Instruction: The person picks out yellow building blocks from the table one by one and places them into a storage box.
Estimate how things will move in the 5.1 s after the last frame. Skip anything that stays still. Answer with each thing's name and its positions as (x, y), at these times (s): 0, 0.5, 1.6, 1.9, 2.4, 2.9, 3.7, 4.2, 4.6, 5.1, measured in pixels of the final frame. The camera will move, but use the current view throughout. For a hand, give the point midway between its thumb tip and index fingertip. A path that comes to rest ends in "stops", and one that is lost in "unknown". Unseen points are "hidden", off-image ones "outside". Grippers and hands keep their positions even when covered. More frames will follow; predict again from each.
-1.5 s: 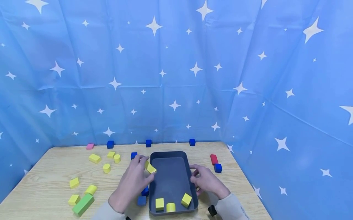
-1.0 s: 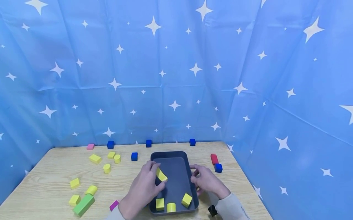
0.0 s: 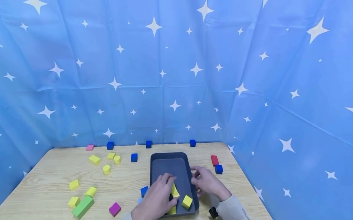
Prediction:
yellow cylinder block: (106, 170) (106, 170) (106, 170) (106, 170) hidden hidden (108, 169) (112, 168) (122, 165) (132, 165)
left hand: (183, 189) (182, 187) (163, 176) (149, 170) (130, 165) (117, 165) (114, 170) (119, 168) (130, 167) (141, 167)

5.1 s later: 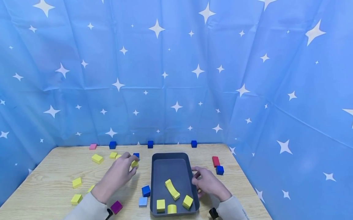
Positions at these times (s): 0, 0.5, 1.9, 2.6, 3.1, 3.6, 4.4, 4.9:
yellow cylinder block: (134, 164) (145, 167) (158, 180) stops
left hand: (142, 166) (152, 168) (165, 183) (156, 177) (139, 176) (119, 178) (104, 189) (105, 190)

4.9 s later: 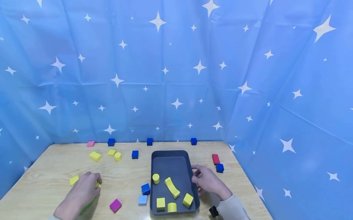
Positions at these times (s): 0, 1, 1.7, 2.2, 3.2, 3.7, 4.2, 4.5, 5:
yellow cylinder block: (98, 185) (104, 181) (117, 180) (132, 181) (159, 184) (161, 189) (160, 192) stops
left hand: (104, 188) (111, 182) (125, 180) (140, 182) (166, 187) (168, 192) (169, 192) (168, 191) (158, 185)

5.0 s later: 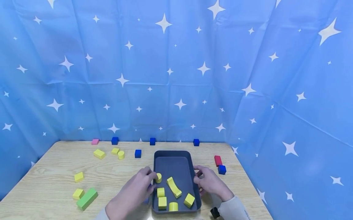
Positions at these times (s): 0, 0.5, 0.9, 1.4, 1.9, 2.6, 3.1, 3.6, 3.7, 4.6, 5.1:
yellow cube block: (78, 194) (78, 194) (78, 194) hidden hidden hidden hidden (76, 190) (80, 188) (114, 181) (129, 180)
left hand: (160, 184) (141, 180) (131, 179) (110, 188) (93, 192) unknown

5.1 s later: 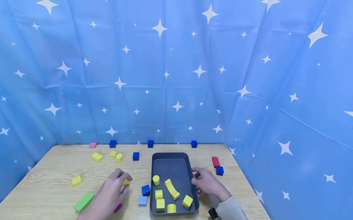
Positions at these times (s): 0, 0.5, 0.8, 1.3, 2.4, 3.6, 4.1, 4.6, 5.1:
yellow cube block: (127, 182) (142, 180) (150, 179) (163, 185) (169, 196) stops
left hand: (135, 185) (149, 183) (157, 182) (171, 188) (176, 200) (150, 185) (115, 178) (94, 178) (82, 182)

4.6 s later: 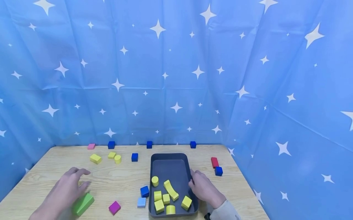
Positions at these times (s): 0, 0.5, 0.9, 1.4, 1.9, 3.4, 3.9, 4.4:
yellow cube block: (75, 183) (75, 183) (75, 183) (75, 182) (77, 182) (113, 173) (132, 168) (149, 167)
left hand: (93, 179) (81, 184) (80, 186) (80, 185) (82, 184) (121, 173) (139, 171) (156, 169)

